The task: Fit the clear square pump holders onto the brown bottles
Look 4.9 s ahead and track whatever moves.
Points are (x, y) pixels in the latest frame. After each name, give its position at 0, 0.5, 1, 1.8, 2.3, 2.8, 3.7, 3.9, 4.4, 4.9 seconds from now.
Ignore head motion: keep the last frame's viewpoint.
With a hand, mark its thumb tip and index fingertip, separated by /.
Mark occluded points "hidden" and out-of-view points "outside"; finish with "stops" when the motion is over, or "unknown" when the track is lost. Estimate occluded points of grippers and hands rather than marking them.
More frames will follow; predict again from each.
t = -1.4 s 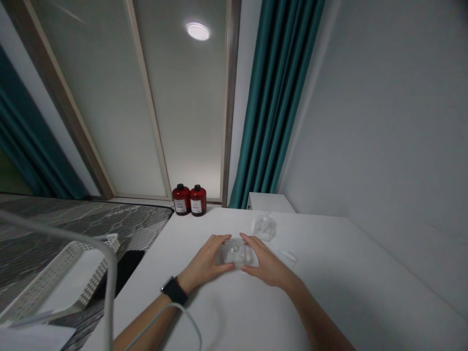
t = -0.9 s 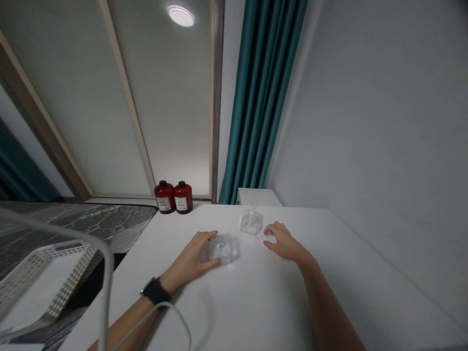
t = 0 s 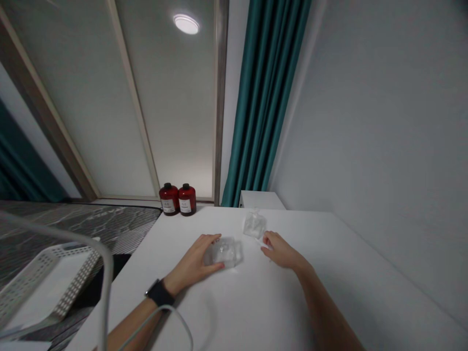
clear square bottle: (225, 253) (217, 243) (219, 243) (224, 253) (227, 258) stops
white pump head with tube: (265, 247) (240, 246) (239, 244) (235, 249) (230, 246) stops
left hand: (220, 263)/(222, 237) (218, 254)/(215, 227) (218, 253)/(218, 228) (229, 264)/(227, 237) (227, 268)/(227, 237) stops
right hand: (264, 248)/(265, 247) (239, 247)/(236, 246) (239, 246)/(234, 241) (235, 255)/(231, 243) (235, 251)/(229, 238) (235, 251)/(230, 237) (234, 256)/(232, 232) stops

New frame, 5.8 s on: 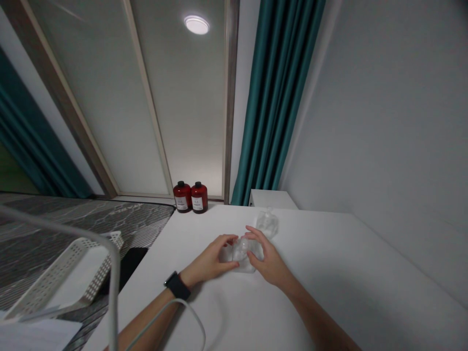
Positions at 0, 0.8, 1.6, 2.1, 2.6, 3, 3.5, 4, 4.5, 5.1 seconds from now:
clear square bottle: (238, 256) (239, 257) (239, 256) (240, 256) (238, 256) (237, 256) (238, 252) (237, 250) (234, 249) (227, 245)
white pump head with tube: (244, 244) (243, 244) (242, 243) (242, 244) (241, 245) (241, 244) (238, 241) (238, 241) (234, 238) (229, 234)
clear square bottle with pump: (267, 223) (267, 223) (267, 223) (267, 223) (267, 223) (267, 223) (267, 223) (267, 223) (259, 233) (252, 243)
left hand: (238, 265)/(239, 239) (238, 265)/(239, 238) (240, 266)/(239, 240) (236, 260)/(236, 246) (240, 265)/(240, 239) (239, 264)/(239, 239) (233, 257)/(235, 236) (233, 255)/(234, 233) (229, 254)/(230, 232) (225, 250)/(227, 228)
right hand: (249, 252)/(246, 229) (246, 248)/(244, 229) (245, 248)/(245, 227) (249, 247)/(248, 226) (245, 250)/(242, 231) (243, 249)/(242, 233) (270, 228)/(273, 221) (265, 229)/(274, 212) (260, 241)/(262, 220) (251, 253)/(252, 232)

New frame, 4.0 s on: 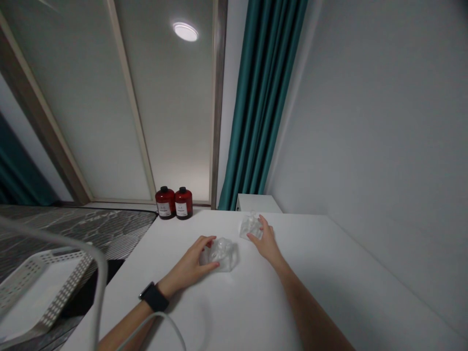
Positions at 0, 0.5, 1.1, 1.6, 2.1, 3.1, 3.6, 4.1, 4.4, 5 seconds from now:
clear square bottle: (221, 256) (218, 255) (210, 252) stops
white pump head with tube: (222, 247) (218, 244) (213, 240) stops
clear square bottle with pump: (251, 227) (243, 238) (236, 248) stops
left hand: (216, 262)/(218, 239) (213, 261)/(215, 238) (209, 256)/(211, 234) (208, 256)/(210, 233) (215, 247)/(214, 232) (211, 250)/(210, 226) (204, 258)/(207, 232) stops
right hand: (250, 234)/(258, 216) (244, 246)/(246, 224) (235, 259)/(236, 237) (235, 260)/(237, 236) (244, 250)/(231, 248) (238, 258)/(224, 256) (239, 258)/(240, 234) stops

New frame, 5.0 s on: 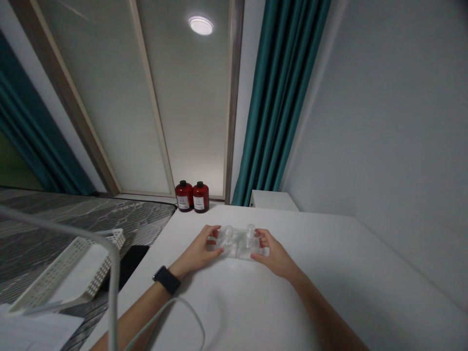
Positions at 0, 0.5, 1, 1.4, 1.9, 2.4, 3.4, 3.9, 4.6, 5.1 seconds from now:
clear square bottle: (227, 244) (218, 236) (189, 227) (179, 223) (179, 221) (180, 221) (180, 220) (180, 219) (176, 216) (176, 216)
white pump head with tube: (228, 232) (220, 223) (189, 216) (179, 213) (179, 211) (179, 210) (179, 209) (179, 208) (175, 205) (175, 205)
clear square bottle with pump: (250, 244) (240, 235) (208, 223) (196, 219) (196, 216) stops
left hand: (222, 249)/(223, 229) (215, 238)/(211, 227) (187, 228)/(182, 220) (177, 224)/(173, 216) (172, 225)/(172, 213) (171, 225)/(172, 214) (172, 224)/(172, 213) (172, 224)/(172, 212) (167, 212)/(169, 203) (217, 227)/(223, 224)
right hand: (253, 256)/(254, 233) (242, 245)/(246, 224) (211, 233)/(216, 213) (199, 228)/(204, 210) (197, 224)/(201, 207) (197, 223)/(202, 206) (197, 222)/(202, 206) (197, 223)/(203, 205) (202, 224)/(209, 204) (232, 234)/(235, 215)

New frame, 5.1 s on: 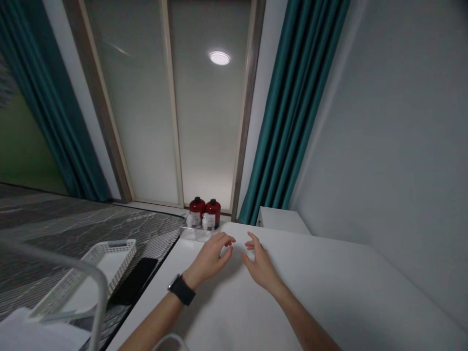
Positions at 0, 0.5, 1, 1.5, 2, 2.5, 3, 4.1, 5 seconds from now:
left hand: (230, 247)/(236, 245) (238, 268)/(244, 267) (235, 272)/(241, 272) (238, 277)/(242, 281) (238, 276)/(241, 280) (237, 276)/(241, 279) (238, 275)/(241, 278) (237, 275)/(242, 278) (225, 248)/(227, 252)
right hand: (244, 255)/(247, 235) (255, 271)/(248, 262) (259, 276)/(251, 268) (258, 280)/(249, 271) stops

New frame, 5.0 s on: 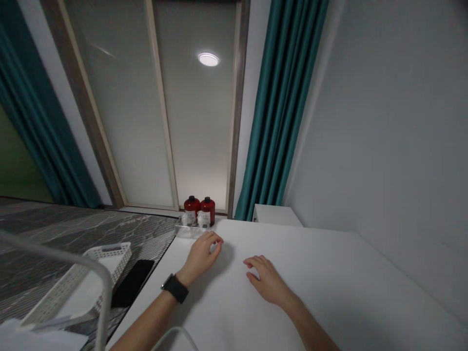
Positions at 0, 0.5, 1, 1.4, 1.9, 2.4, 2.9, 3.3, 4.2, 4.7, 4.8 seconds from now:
clear square bottle with pump: (201, 227) (201, 227) (200, 231) (204, 240) (203, 243) (203, 242) (206, 243) (218, 246) stops
brown bottle with black cap: (208, 212) (208, 212) (208, 212) (208, 212) (208, 212) (209, 217) (232, 236) (243, 252) (251, 272) stops
left hand: (220, 243)/(222, 246) (193, 239)/(196, 231) (194, 241)/(194, 233) (206, 248)/(203, 234) (206, 252)/(200, 239) (205, 252)/(200, 238) (210, 252)/(206, 237) (217, 253)/(213, 234) (206, 249)/(213, 241) (254, 262)/(261, 249) (258, 259)/(263, 249)
right hand: (250, 273)/(243, 266) (219, 244)/(215, 233) (203, 235)/(206, 224) (210, 251)/(208, 237) (211, 203)/(212, 198) (207, 204)/(206, 205) (231, 222)/(228, 220) (241, 239)/(237, 232) (257, 242)/(243, 247) (260, 242)/(247, 239) (260, 241)/(248, 238)

